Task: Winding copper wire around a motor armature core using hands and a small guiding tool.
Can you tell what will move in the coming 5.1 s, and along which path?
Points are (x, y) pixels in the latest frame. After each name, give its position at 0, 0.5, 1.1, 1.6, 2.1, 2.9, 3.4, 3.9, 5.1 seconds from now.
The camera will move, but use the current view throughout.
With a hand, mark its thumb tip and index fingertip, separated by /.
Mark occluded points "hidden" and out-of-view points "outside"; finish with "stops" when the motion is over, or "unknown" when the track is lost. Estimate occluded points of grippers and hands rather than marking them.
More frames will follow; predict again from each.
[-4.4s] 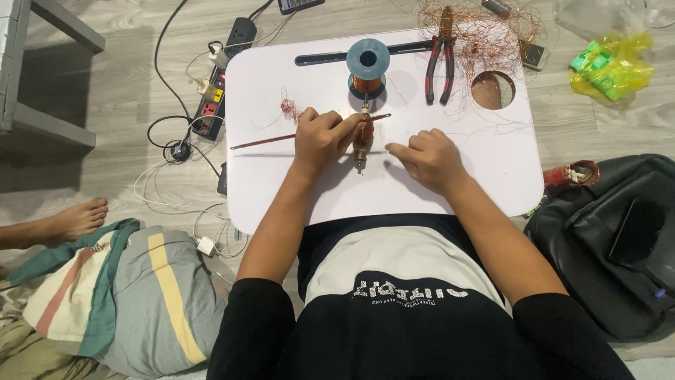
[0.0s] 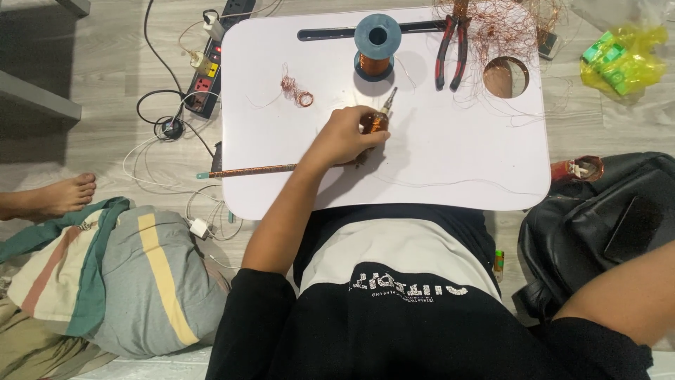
copper-wound motor armature: (376, 123) (385, 98) (384, 100) (386, 99) (386, 100) (380, 97) (378, 92) stops
thin copper wire strand: hidden (504, 103) (410, 102) (400, 112) (399, 112) (402, 110) (400, 106) stops
left hand: (385, 136)/(374, 118) (361, 79)/(395, 80) (377, 95)/(384, 80) (369, 96)/(383, 77) (373, 97)/(382, 77) (364, 91)/(367, 70) (362, 86)/(373, 74) (360, 83)/(373, 73) (359, 84)/(367, 76)

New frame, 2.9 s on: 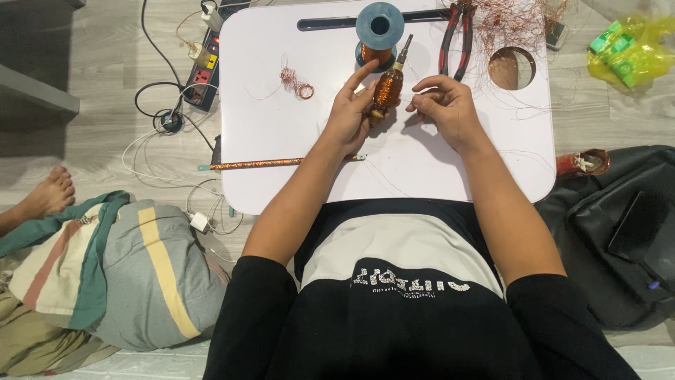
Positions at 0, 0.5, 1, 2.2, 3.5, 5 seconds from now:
left hand: (371, 84)/(374, 61) (368, 78)/(380, 66) (367, 75)/(380, 64) (366, 76)/(374, 68) (375, 80)/(375, 89) (391, 95)/(383, 83)

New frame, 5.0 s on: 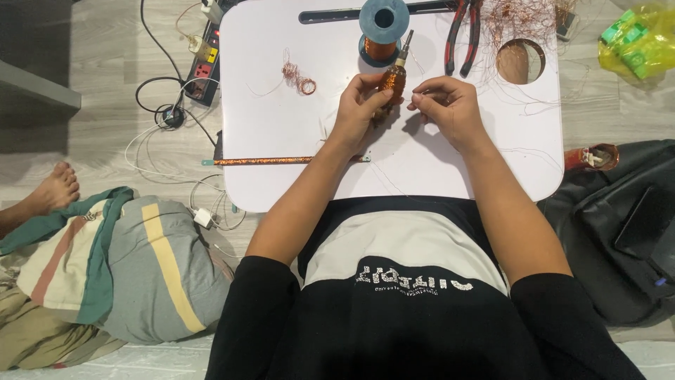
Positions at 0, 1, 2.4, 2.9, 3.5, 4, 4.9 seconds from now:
thin copper wire strand: (411, 98) (411, 99) (396, 82) (401, 77) (400, 91) (399, 90) (417, 85)
left hand: (392, 91)/(384, 78) (374, 76)/(373, 84) (374, 69)/(369, 81) (377, 71)/(371, 80) (384, 76)/(376, 81) (393, 86)/(379, 80) (393, 88)/(383, 76)
right hand: (413, 96)/(414, 92) (414, 98)/(416, 90) (400, 89)/(395, 85) (388, 95)/(400, 77) (397, 91)/(394, 99) (394, 91)/(399, 101) (429, 77)/(416, 88)

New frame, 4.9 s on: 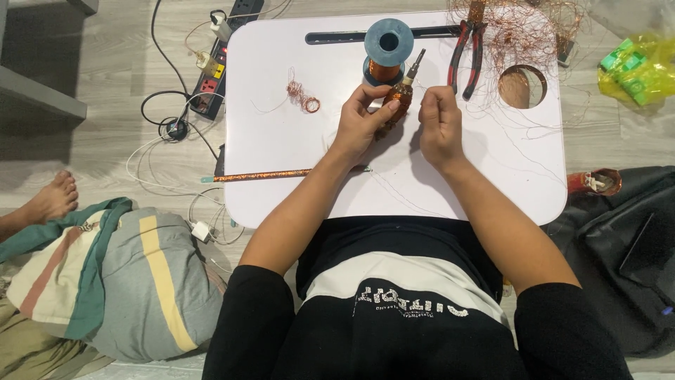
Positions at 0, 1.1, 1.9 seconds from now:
thin copper wire strand: (422, 102) (416, 103) (407, 105)
right hand: (434, 95)/(420, 105) (417, 98)/(421, 131) (406, 107)/(405, 135)

